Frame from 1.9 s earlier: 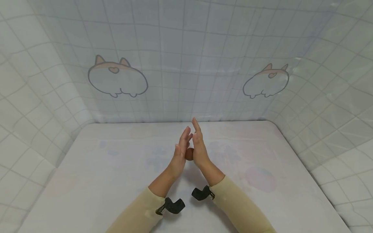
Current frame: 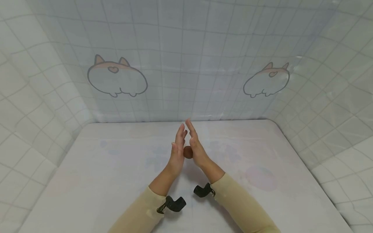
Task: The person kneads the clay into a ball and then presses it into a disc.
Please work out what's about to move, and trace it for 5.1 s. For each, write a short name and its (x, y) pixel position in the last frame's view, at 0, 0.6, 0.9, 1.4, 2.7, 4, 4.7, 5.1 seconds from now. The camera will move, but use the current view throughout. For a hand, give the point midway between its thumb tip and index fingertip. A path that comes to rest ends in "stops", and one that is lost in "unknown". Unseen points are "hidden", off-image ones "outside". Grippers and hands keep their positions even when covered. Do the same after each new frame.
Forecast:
left hand: (172, 132) (168, 126) (174, 130) (181, 140) (175, 128) (172, 134) (169, 126) (175, 132)
right hand: (185, 129) (183, 139) (188, 135) (191, 126) (186, 137) (185, 134) (183, 145) (188, 138)

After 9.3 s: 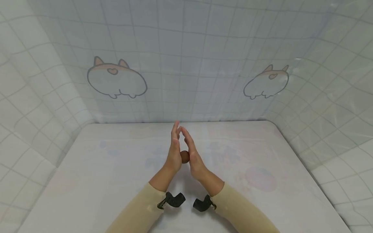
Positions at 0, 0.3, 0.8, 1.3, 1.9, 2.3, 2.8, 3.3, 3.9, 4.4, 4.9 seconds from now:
left hand: (170, 129) (177, 132) (179, 137) (173, 132) (176, 132) (181, 137) (173, 135) (171, 130) (177, 137) (169, 132) (177, 136)
right hand: (183, 140) (189, 136) (187, 131) (182, 139) (191, 137) (193, 132) (185, 140) (182, 148) (186, 137) (182, 144) (188, 141)

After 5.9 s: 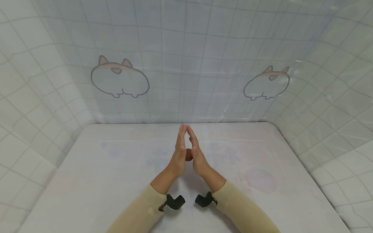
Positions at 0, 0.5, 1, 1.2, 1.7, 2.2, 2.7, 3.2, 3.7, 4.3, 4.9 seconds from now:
left hand: (179, 136) (179, 136) (178, 135) (173, 132) (170, 129) (179, 137) (175, 133) (175, 131) (181, 136) (175, 132) (178, 133)
right hand: (187, 137) (190, 136) (188, 133) (185, 136) (181, 145) (188, 135) (186, 139) (185, 143) (191, 136) (188, 136) (192, 136)

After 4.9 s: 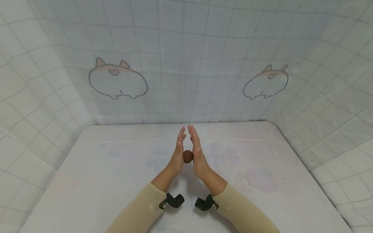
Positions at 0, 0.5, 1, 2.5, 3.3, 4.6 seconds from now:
right hand: (190, 137) (194, 131) (186, 141) (186, 139) (191, 134) (187, 140)

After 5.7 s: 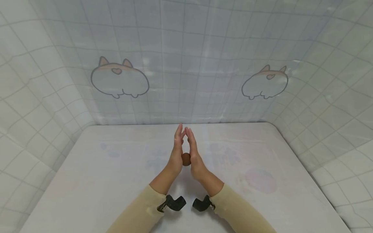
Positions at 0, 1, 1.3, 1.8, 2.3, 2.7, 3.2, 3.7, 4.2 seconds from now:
left hand: (173, 131) (174, 134) (169, 129) (178, 137) (173, 132) (173, 129) (178, 135) (170, 130) (172, 129)
right hand: (187, 142) (185, 136) (184, 140) (189, 134) (185, 136) (184, 137) (186, 131) (183, 139) (182, 142)

